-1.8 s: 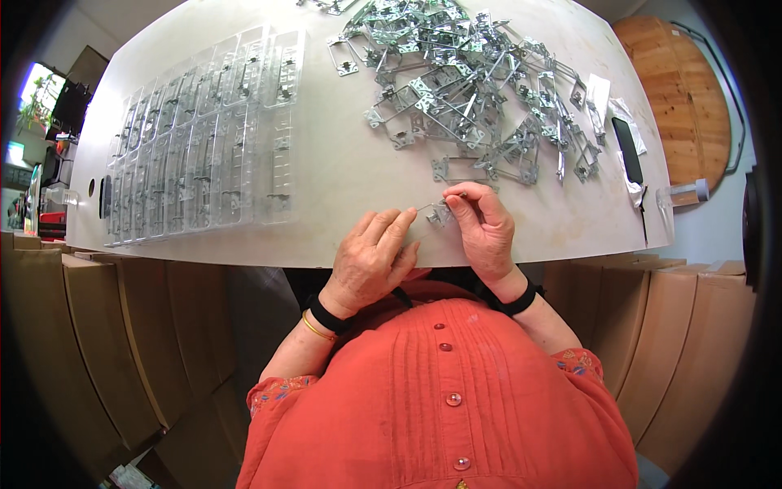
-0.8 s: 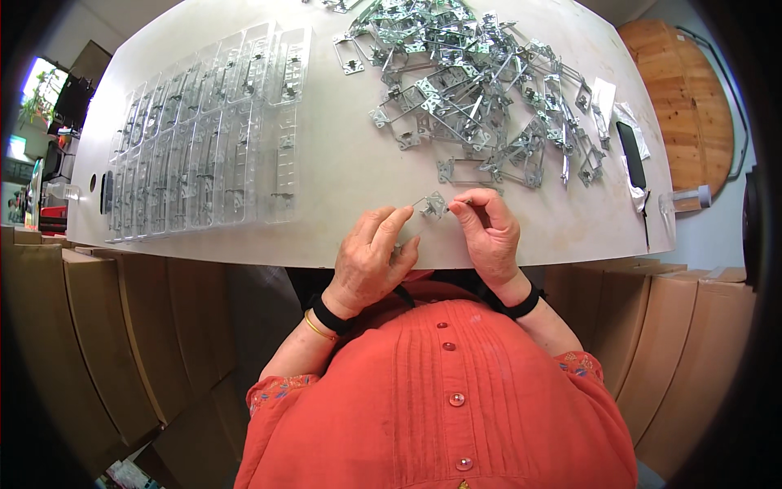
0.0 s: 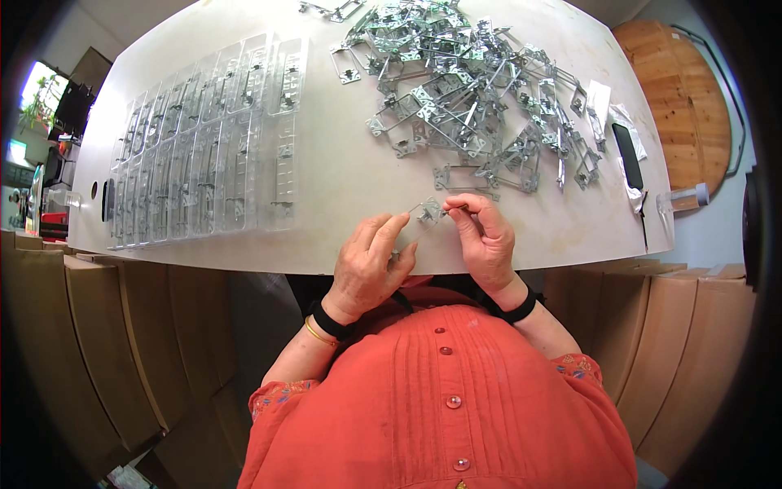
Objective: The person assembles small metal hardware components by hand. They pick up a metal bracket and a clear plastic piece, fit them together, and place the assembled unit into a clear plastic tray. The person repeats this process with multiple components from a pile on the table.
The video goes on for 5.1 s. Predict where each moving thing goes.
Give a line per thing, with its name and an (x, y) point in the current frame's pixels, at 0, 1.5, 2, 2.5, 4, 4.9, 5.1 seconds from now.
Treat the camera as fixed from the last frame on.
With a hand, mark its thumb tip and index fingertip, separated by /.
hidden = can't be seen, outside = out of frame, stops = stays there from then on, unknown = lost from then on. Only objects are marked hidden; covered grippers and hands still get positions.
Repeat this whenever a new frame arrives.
small dark screw: (446, 213) (443, 215) (446, 209) (437, 219) (450, 209) (460, 201) (455, 203)
left hand: (406, 246)/(405, 214) (406, 246)/(405, 216) (406, 246)/(408, 214) (392, 225)/(385, 195) (401, 251)/(398, 245) (394, 246)/(403, 218) (395, 249)/(405, 220)

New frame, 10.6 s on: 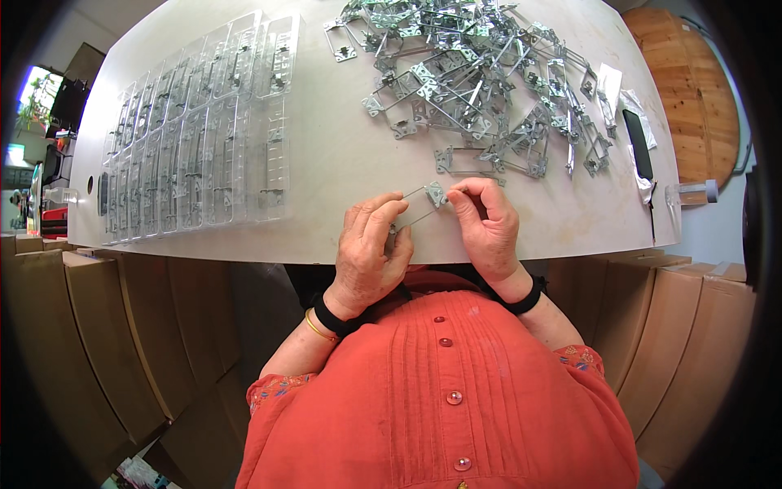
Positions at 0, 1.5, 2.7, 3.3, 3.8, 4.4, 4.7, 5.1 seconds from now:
rectangular metal bracket: hidden (416, 208) (383, 192) (388, 191) (389, 188) (375, 172) (228, 74) (182, 65)
right hand: (450, 195)/(456, 191) (450, 194)/(455, 190) (456, 190)/(459, 187) (462, 189)/(464, 188) (463, 184)/(466, 185) (460, 180)/(463, 183) stops

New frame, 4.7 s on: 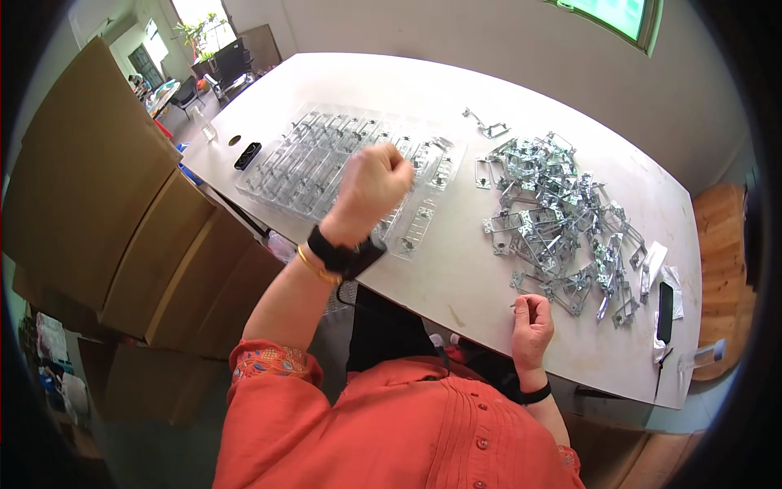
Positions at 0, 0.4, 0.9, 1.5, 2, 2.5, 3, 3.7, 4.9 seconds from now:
rectangular metal bracket: (422, 156) (376, 124) (370, 128) (372, 133) (367, 134) (365, 137) (364, 138) hidden hidden
left hand: (406, 165)/(399, 173) (363, 122)/(364, 132) (367, 130)/(367, 138) (370, 134)/(367, 134) (366, 128)/(362, 129) (365, 138)/(364, 146) (365, 142)/(366, 152) (381, 133)/(381, 144) (495, 296)/(500, 290)

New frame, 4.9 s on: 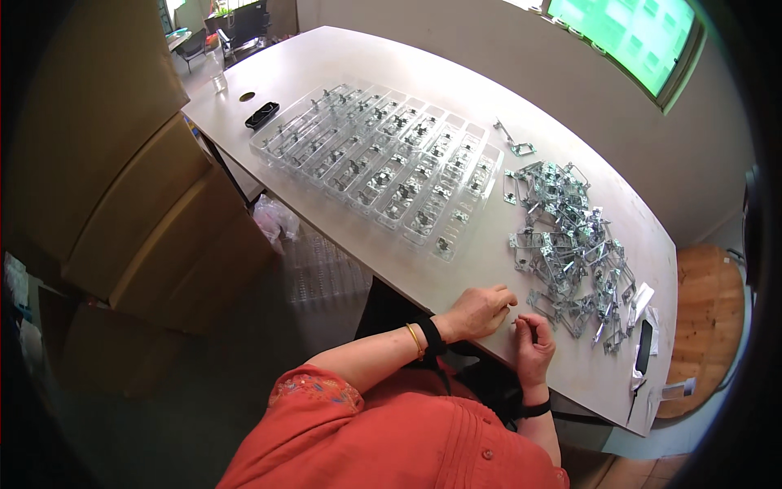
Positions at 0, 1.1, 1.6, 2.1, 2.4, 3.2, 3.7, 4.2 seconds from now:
small dark screw: (514, 322) (505, 327) (518, 323) (495, 335) (506, 339) stops
rectangular metal bracket: hidden hidden hidden hidden hidden (555, 303) (566, 289) (552, 278)
left hand: (505, 310)/(510, 304) (499, 330)/(505, 322) (495, 320)/(503, 316) (494, 315)/(500, 312) (512, 303)/(517, 296) (544, 303)/(543, 300) (551, 287)/(550, 285) (528, 268)/(527, 273)
right hand: (519, 322)/(520, 320) (504, 331)/(509, 329) (521, 327)/(523, 327) (500, 332)/(508, 332) (510, 338)/(513, 337) stops

